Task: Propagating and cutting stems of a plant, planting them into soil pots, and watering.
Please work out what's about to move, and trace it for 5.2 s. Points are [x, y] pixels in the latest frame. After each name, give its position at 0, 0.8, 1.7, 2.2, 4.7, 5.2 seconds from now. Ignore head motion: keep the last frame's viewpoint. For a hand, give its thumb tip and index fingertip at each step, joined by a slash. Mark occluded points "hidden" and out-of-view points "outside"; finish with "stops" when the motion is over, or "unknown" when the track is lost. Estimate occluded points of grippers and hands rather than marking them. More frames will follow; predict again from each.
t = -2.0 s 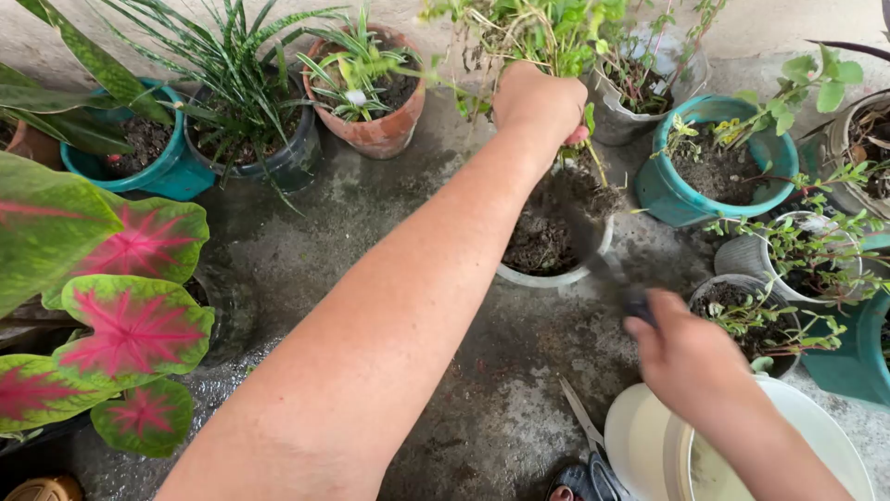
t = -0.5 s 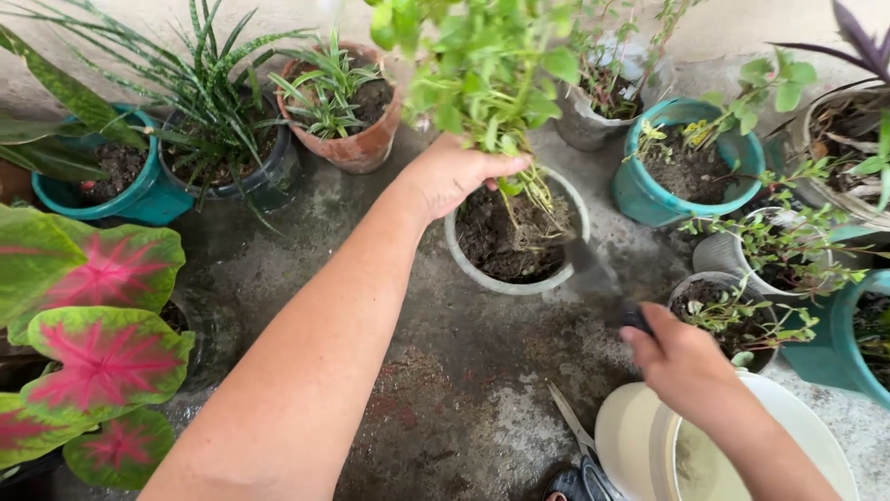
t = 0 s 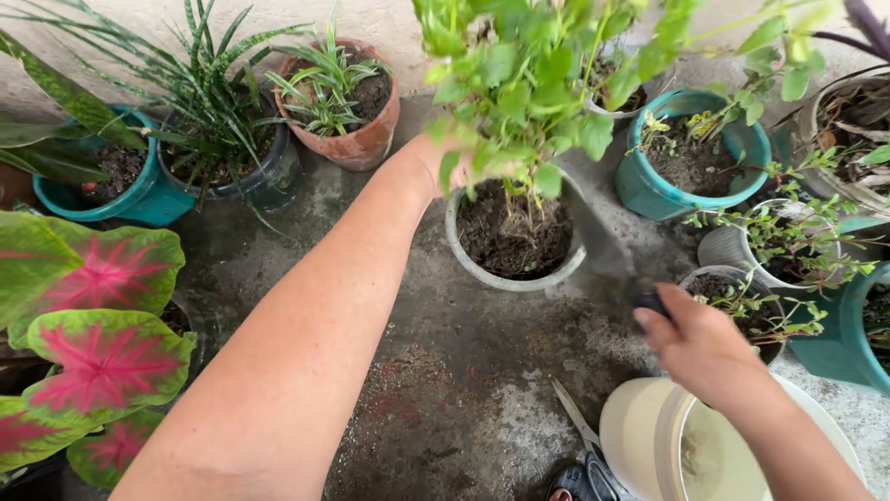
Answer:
leafy green plant bunch with roots: [526, 97] [529, 77] [556, 78] [567, 85] outside outside
metal trowel with black handle: [617, 264] [574, 293] [642, 254] [605, 260] hidden hidden
left hand: [518, 176]/[514, 170] [546, 136]/[550, 111] [556, 131]/[560, 96] [558, 143]/[562, 113] outside outside
right hand: [637, 314]/[649, 294] [609, 345]/[621, 320] [660, 318]/[676, 299] [619, 306]/[631, 296] unknown

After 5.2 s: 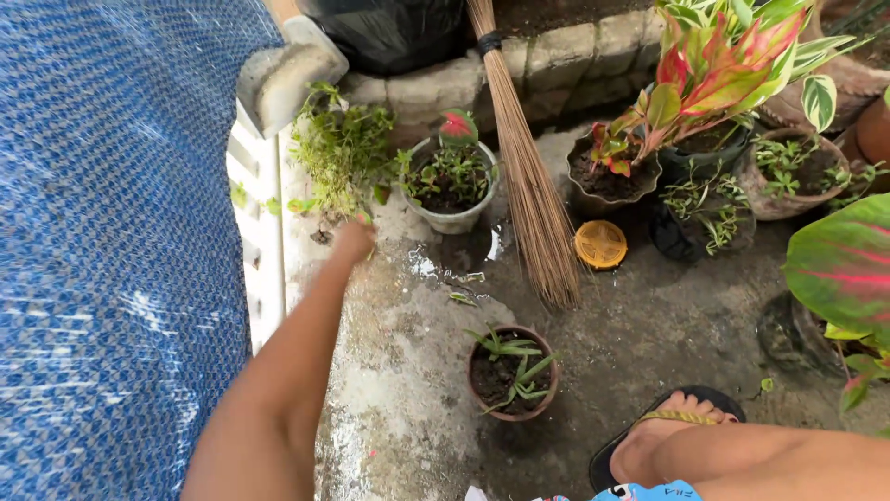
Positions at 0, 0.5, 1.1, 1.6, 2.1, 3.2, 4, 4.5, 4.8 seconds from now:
left hand: [379, 250]/[378, 234] [767, 365]/[771, 328] outside outside outside outside outside outside outside

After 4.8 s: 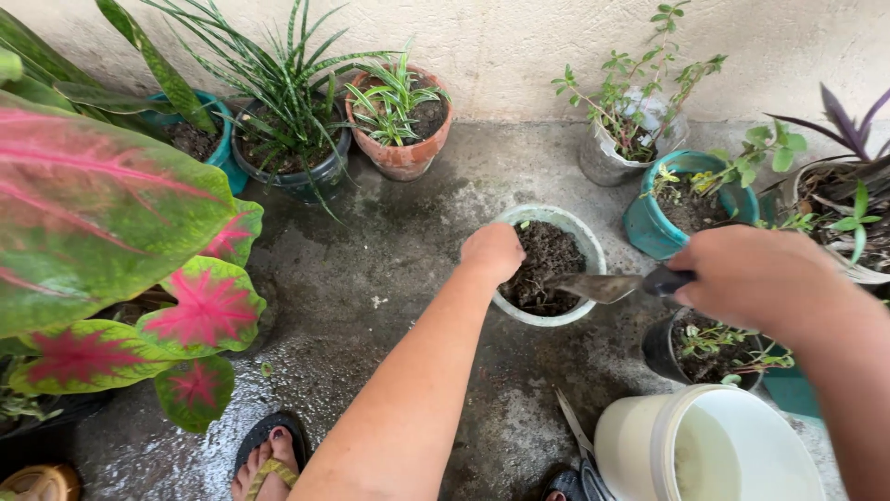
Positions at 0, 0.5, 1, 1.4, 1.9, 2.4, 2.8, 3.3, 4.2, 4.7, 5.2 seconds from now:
metal trowel with black handle: [626, 285] [588, 312] [590, 312] [622, 280] [593, 285] [611, 275] [610, 280] [624, 269] [576, 306] [579, 285] [577, 302]
left hand: [518, 258]/[510, 256] [507, 270]/[510, 267] [518, 275]/[520, 276] [538, 245]/[536, 239] [528, 252]/[526, 244] [534, 278]/[539, 276] [547, 296]/[549, 292] [539, 287]/[531, 277] [524, 244]/[516, 236] [537, 226]/[533, 221] [516, 220]/[512, 215]
right hand: [676, 302]/[677, 279] [615, 332]/[618, 321] [617, 330]/[615, 306] [675, 301]/[679, 293] [628, 304]/[634, 299] [669, 281]/[676, 268] [661, 287]/[668, 279] [693, 284]/[701, 275] [601, 313]/[611, 316] [616, 287]/[638, 309] [603, 304]/[620, 328]

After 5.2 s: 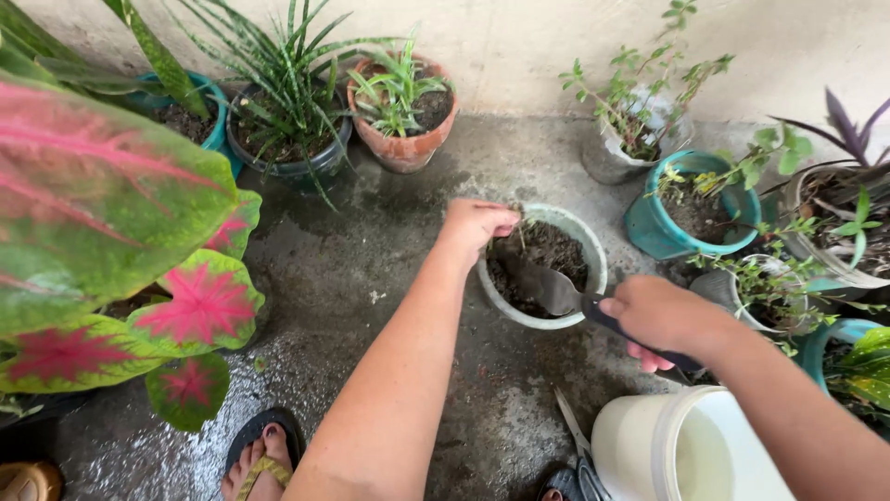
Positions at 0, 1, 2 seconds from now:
metal trowel with black handle: [577, 301] [573, 260] [598, 269]
left hand: [514, 215]/[510, 210] [528, 244]/[525, 236] [542, 279]/[547, 276]
right hand: [604, 303]/[620, 327] [621, 287]/[619, 276] [632, 296]/[637, 276]

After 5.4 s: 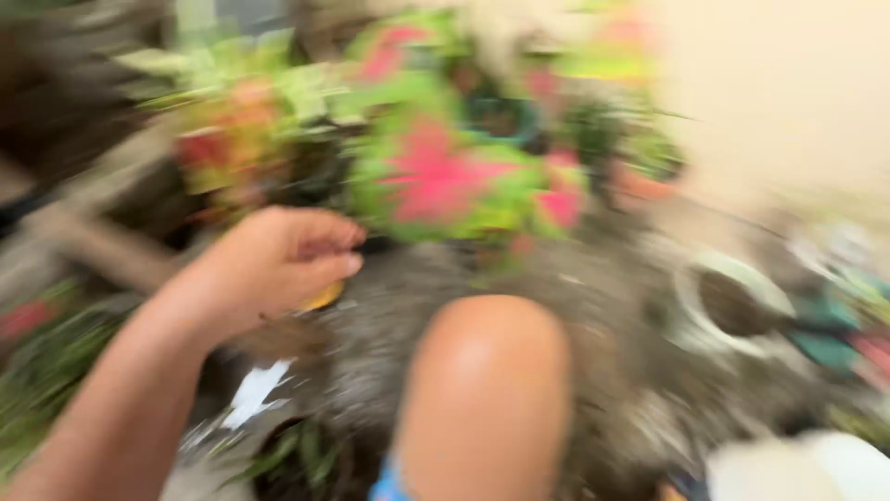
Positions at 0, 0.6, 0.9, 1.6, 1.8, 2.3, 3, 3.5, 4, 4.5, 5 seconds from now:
metal trowel with black handle: hidden [884, 348] [835, 348] [781, 340] [788, 345] [792, 341] [763, 337] [813, 346] [757, 342] [770, 334] [782, 347]
pale green pot of soil: [726, 306] [726, 306] [726, 306] [740, 309] [738, 318] [741, 329] [740, 331] [743, 328] [732, 326] stops
left hand: [358, 274]/[363, 254] [845, 288]/[833, 269] [705, 333]/[664, 310] [690, 339]/[665, 312] [684, 336]/[662, 308] [679, 339]/[663, 308] [680, 340]/[667, 309] [683, 330]/[668, 307] stops

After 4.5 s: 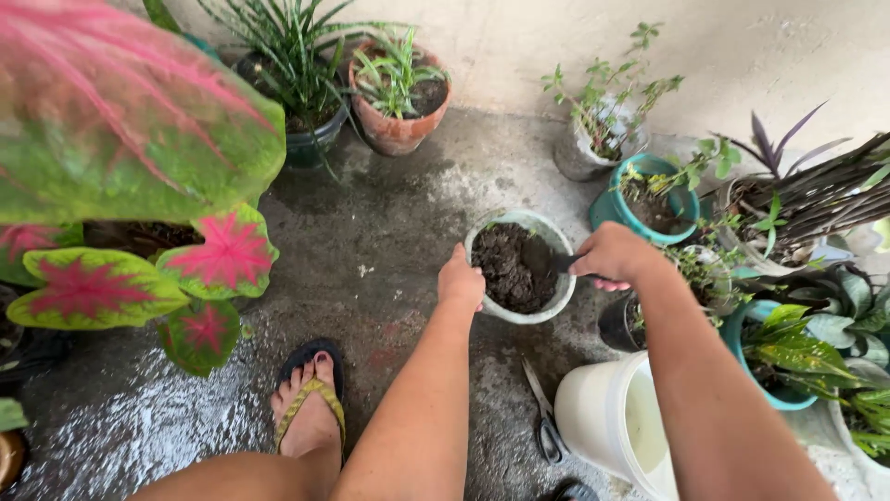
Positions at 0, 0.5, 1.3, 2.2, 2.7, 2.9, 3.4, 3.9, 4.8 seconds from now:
metal trowel with black handle: [553, 260] [564, 277] [568, 297] [560, 259] [576, 276] [596, 286] [554, 279] [554, 304] [621, 336]
pale green pot of soil: [519, 266] [518, 265] [518, 269] [521, 264] [524, 258] [524, 260] [523, 260] [521, 262] [537, 272]
left hand: [475, 269]/[460, 239] [478, 268]/[462, 242] [480, 270]/[466, 244] [479, 266]/[464, 238] [484, 266]/[470, 239] [483, 267]/[469, 241] [482, 266]/[466, 241] [483, 265]/[469, 241] [484, 267]/[478, 259]
right hand: [575, 270]/[577, 267] [585, 292]/[582, 282] [591, 310]/[581, 296] [601, 271]/[598, 267] [591, 289]/[607, 283] [622, 302]/[640, 300] [595, 279]/[600, 265] [565, 343]/[581, 313] [638, 403]/[657, 376]

